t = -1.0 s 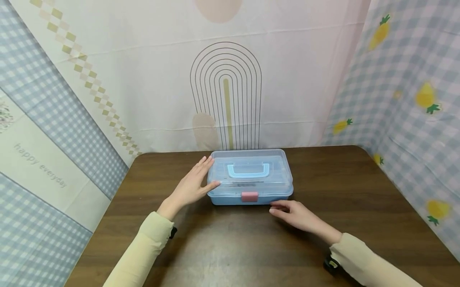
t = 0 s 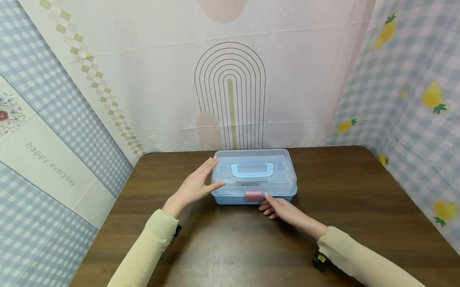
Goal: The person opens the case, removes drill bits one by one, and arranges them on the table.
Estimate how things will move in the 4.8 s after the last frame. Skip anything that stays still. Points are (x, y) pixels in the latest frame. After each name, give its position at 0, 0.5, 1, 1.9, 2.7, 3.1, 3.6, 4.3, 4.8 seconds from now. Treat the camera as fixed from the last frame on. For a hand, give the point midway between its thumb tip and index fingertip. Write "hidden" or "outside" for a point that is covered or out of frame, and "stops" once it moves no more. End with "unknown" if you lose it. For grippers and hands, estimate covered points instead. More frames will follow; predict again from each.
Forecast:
right hand: (264, 200) (261, 199) (261, 200) (261, 200) (261, 200) (260, 199) (260, 199) (262, 205) (261, 209)

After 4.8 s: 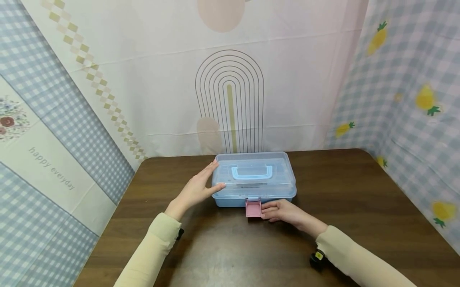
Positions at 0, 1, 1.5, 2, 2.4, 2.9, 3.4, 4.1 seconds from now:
left hand: (224, 173) (224, 178) (225, 179) (224, 165) (222, 156) (221, 146) (221, 138) (222, 130)

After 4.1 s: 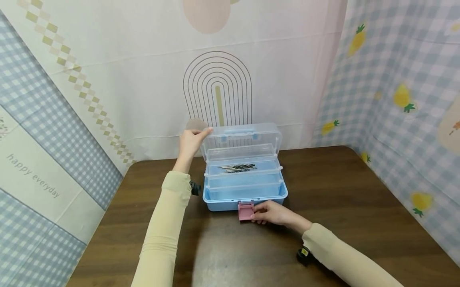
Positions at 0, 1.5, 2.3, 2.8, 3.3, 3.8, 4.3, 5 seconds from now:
left hand: (211, 131) (207, 134) (208, 139) (208, 139) (208, 141) (208, 144) (209, 148) (210, 155)

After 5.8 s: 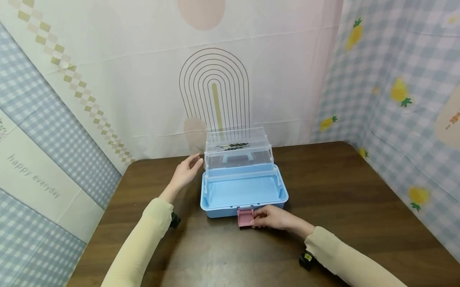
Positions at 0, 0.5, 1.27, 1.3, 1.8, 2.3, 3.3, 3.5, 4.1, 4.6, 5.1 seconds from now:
left hand: (203, 157) (208, 182) unknown
right hand: (254, 224) (254, 224) (255, 224) (255, 224) (279, 214) (291, 200) (282, 147) (274, 146) (255, 140) (250, 143) (248, 144)

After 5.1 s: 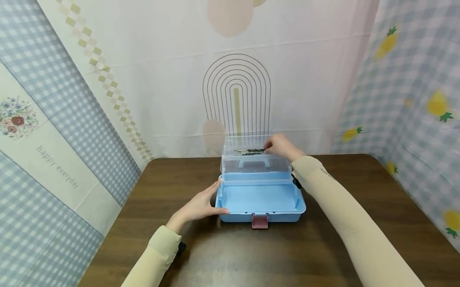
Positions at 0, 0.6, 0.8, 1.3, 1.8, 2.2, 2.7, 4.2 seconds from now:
thin metal drill bit: hidden hidden hidden hidden hidden (254, 150) (257, 150) (264, 146)
right hand: (266, 150) (265, 150) (265, 152) (264, 152) (266, 151) (266, 152) (267, 152) (275, 138)

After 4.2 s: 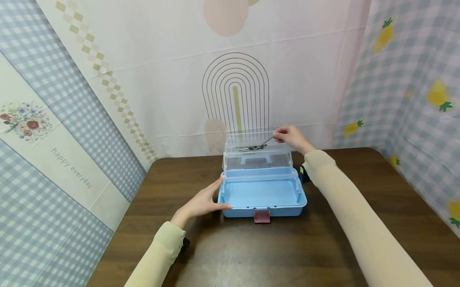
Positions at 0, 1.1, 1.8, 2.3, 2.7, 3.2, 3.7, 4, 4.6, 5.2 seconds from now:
thin metal drill bit: (264, 143) (310, 129) (327, 144) (326, 155) (325, 159) (321, 163) (321, 167) stops
right hand: (275, 135) (323, 121) (341, 136) (339, 148) (339, 153) (334, 156) (334, 161) (334, 163) (335, 166) (334, 168)

